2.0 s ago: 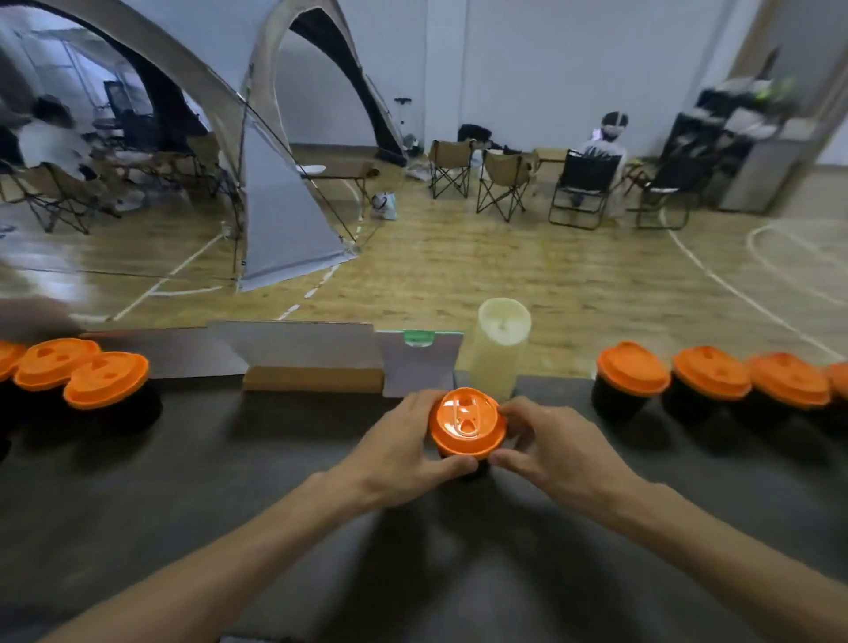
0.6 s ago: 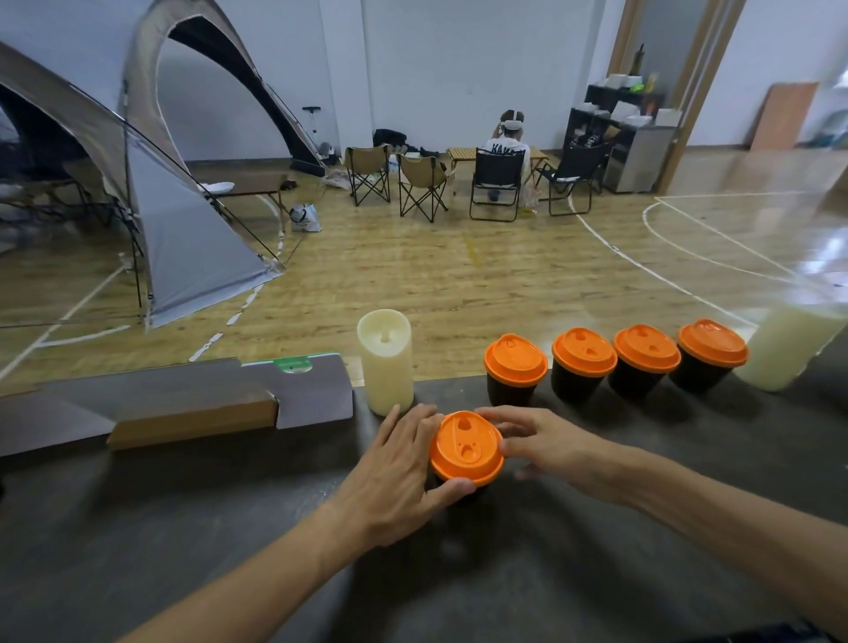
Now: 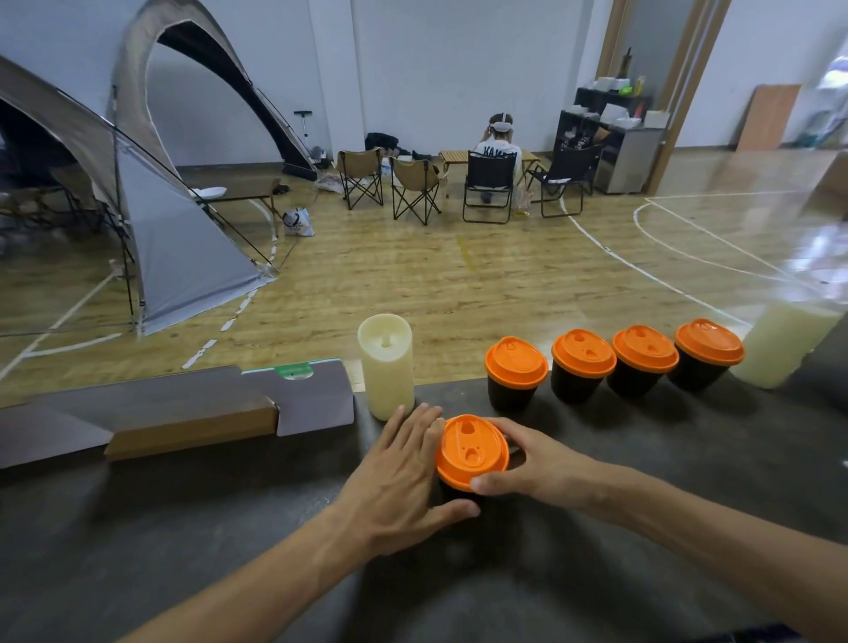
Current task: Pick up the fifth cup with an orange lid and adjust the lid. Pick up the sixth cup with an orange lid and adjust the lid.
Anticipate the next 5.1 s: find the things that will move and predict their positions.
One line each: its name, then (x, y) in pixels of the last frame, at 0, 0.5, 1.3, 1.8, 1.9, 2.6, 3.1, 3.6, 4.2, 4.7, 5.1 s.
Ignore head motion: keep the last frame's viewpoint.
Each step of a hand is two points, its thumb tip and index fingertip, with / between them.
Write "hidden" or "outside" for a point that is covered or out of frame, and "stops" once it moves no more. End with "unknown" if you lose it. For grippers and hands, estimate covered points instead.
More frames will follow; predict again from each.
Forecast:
black cup with orange lid: (472, 456) (470, 455) (469, 459) (468, 459) (467, 457) (748, 429) (776, 413) (758, 413) stops
left hand: (482, 507)/(452, 409) (486, 480)/(455, 415) (452, 416)/(448, 421) (447, 427)/(460, 421) (453, 462)/(459, 420) (758, 459)/(726, 405) (787, 435)/(750, 391) (679, 459)/(650, 392) (139, 518)/(109, 455) outside outside
right hand: (465, 489)/(466, 421) (477, 488)/(481, 401) (479, 487)/(478, 402) (477, 486)/(477, 405) (477, 486)/(478, 411) (776, 464)/(757, 404) (807, 439)/(779, 392) (752, 420)/(727, 351) (176, 525)/(180, 458) outside outside

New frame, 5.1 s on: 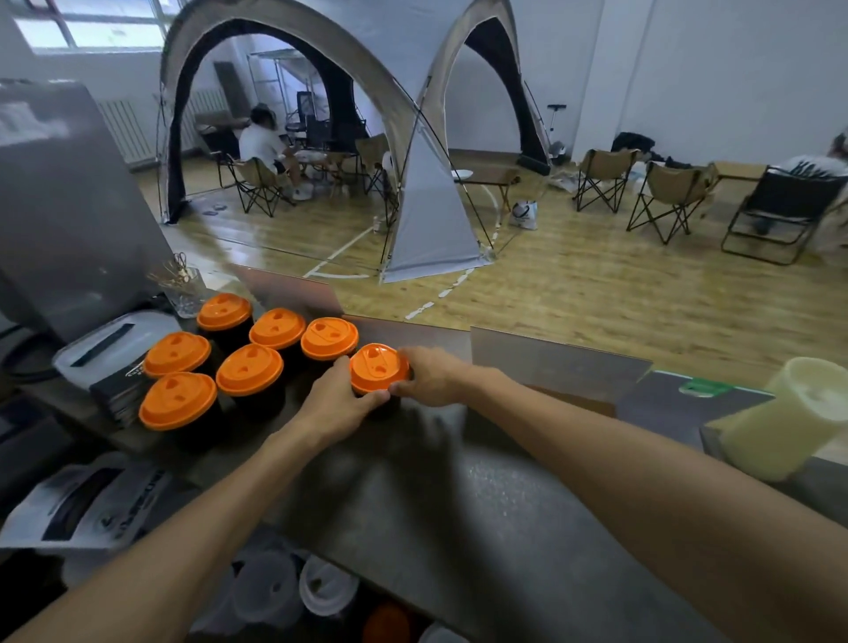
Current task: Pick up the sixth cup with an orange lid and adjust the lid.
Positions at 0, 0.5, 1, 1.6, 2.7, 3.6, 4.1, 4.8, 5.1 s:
black cup with orange lid: (378, 373) (657, 465) outside outside outside outside outside outside outside
left hand: (390, 393)/(366, 368) (654, 503)/(606, 417) outside outside outside (836, 520)/outside outside outside outside
right hand: (389, 385)/(393, 367) (647, 491)/(637, 428) outside outside outside outside outside outside outside

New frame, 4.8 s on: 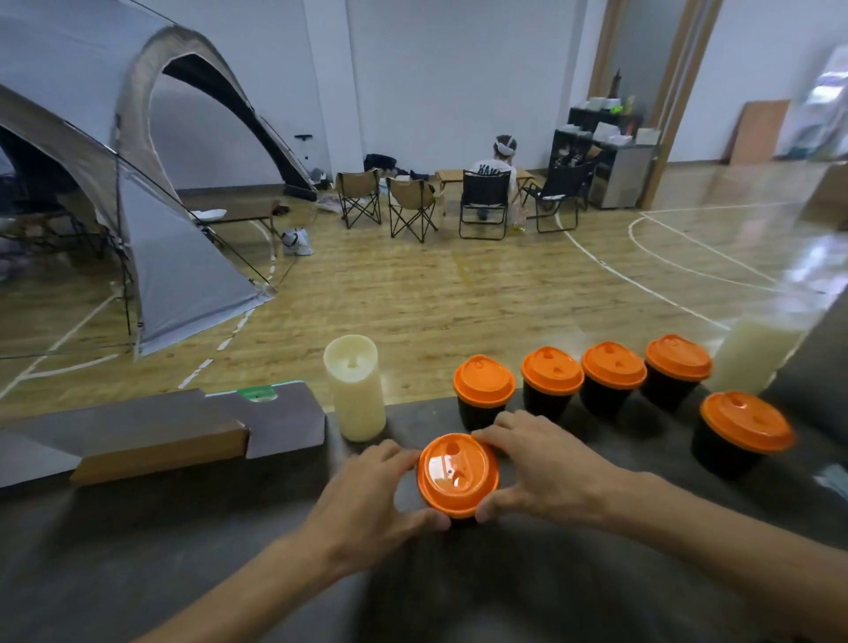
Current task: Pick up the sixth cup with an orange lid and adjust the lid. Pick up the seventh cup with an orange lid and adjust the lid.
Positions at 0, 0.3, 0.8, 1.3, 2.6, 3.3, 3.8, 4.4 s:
black cup with orange lid: (457, 477) (610, 449) (658, 434) (666, 430) hidden hidden hidden (665, 435)
black cup with orange lid: hidden hidden hidden hidden outside outside (204, 504) (397, 496)
left hand: (453, 521)/(433, 447) (615, 478)/(580, 424) (674, 458)/(627, 430) (652, 455)/(596, 409) outside outside (207, 542)/(180, 500) (407, 531)/(375, 474)
right hand: (469, 515)/(460, 426) (631, 477)/(614, 401) (687, 455)/(662, 393) (666, 455)/(638, 382) outside outside (203, 533)/(238, 496) (410, 533)/(429, 500)

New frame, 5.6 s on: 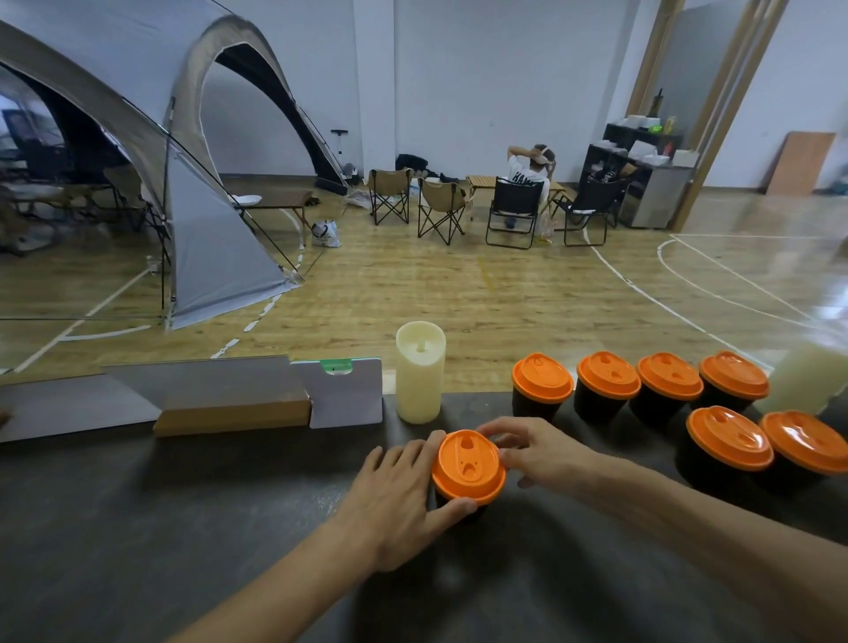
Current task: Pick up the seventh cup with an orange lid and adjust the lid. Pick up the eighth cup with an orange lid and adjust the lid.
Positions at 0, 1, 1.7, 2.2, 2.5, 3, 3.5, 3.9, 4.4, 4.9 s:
black cup with orange lid: (469, 472) (468, 468) (467, 473) (485, 473) (580, 464) (659, 444) (657, 439) (648, 443) stops
left hand: (475, 503)/(444, 425) (488, 493)/(445, 422) (457, 427)/(452, 439) (488, 440)/(482, 449) (584, 502)/(570, 429) (663, 477)/(641, 428) (661, 467)/(630, 420) (601, 465)/(566, 402) (123, 509)/(95, 440) outside
right hand: (487, 454)/(469, 431) (470, 507)/(474, 414) (472, 503)/(472, 416) (491, 506)/(484, 433) (599, 496)/(579, 412) (680, 471)/(657, 402) (685, 470)/(663, 400) (635, 456)/(609, 376) (181, 485)/(184, 416) outside

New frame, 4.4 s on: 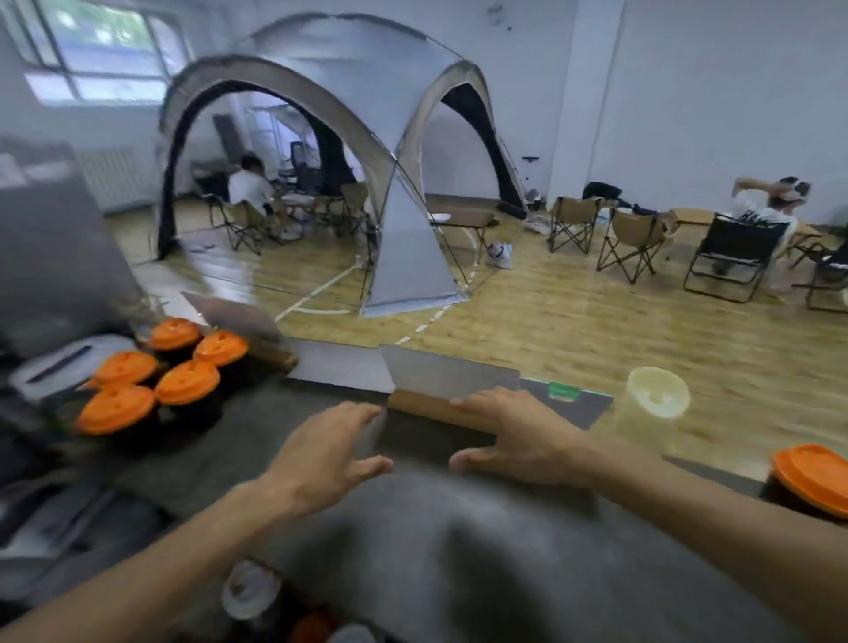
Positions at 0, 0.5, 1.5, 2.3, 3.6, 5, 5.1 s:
black cup with orange lid: (189, 391) (189, 391) (385, 437) (691, 549) stops
left hand: (398, 461)/(382, 401) (192, 412)/(155, 374) (375, 461)/(377, 402) (702, 590)/(676, 496) (691, 591)/(661, 489) (660, 517)/(664, 505) (669, 501)/(659, 501)
right hand: (446, 459)/(444, 401) (215, 405)/(239, 376) (400, 452)/(401, 407) (720, 584)/(703, 501) (715, 581)/(684, 505) (695, 579)/(695, 490) (693, 578)/(693, 490)

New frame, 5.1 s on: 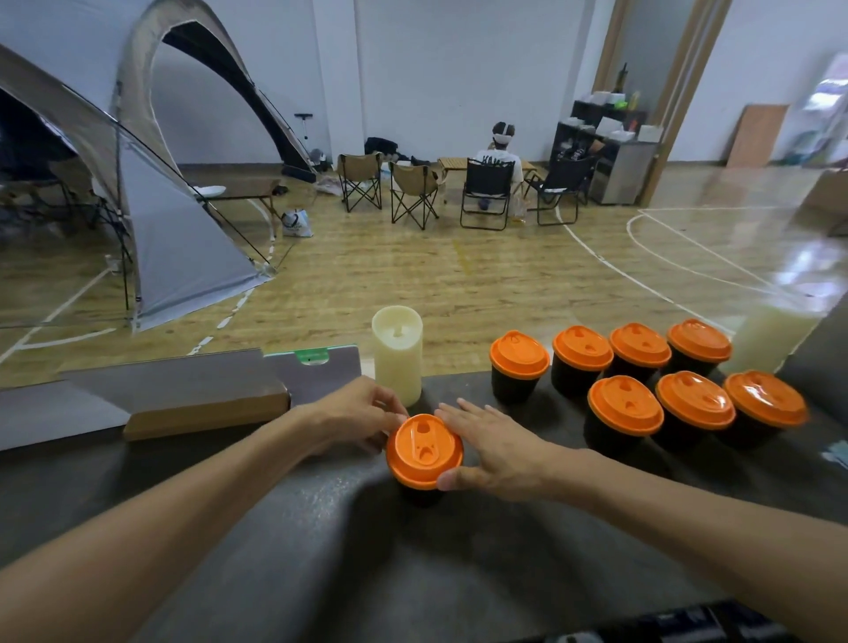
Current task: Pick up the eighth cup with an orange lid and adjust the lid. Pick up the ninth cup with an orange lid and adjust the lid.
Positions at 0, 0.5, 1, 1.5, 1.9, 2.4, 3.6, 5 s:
black cup with orange lid: (424, 457) (427, 464) (491, 451) (588, 408) (588, 403) (547, 394) stops
black cup with orange lid: hidden hidden hidden hidden hidden hidden outside (412, 434)
left hand: (414, 420)/(409, 423) (405, 422)/(415, 428) (461, 485)/(453, 417) (556, 445)/(532, 386) (558, 443)/(530, 381) (391, 448)/(380, 390) outside (421, 474)/(407, 407)
right hand: (432, 478)/(430, 402) (433, 479)/(431, 405) (471, 485)/(459, 405) (564, 442)/(541, 368) (564, 444)/(543, 365) (389, 458)/(371, 381) outside (414, 475)/(425, 411)

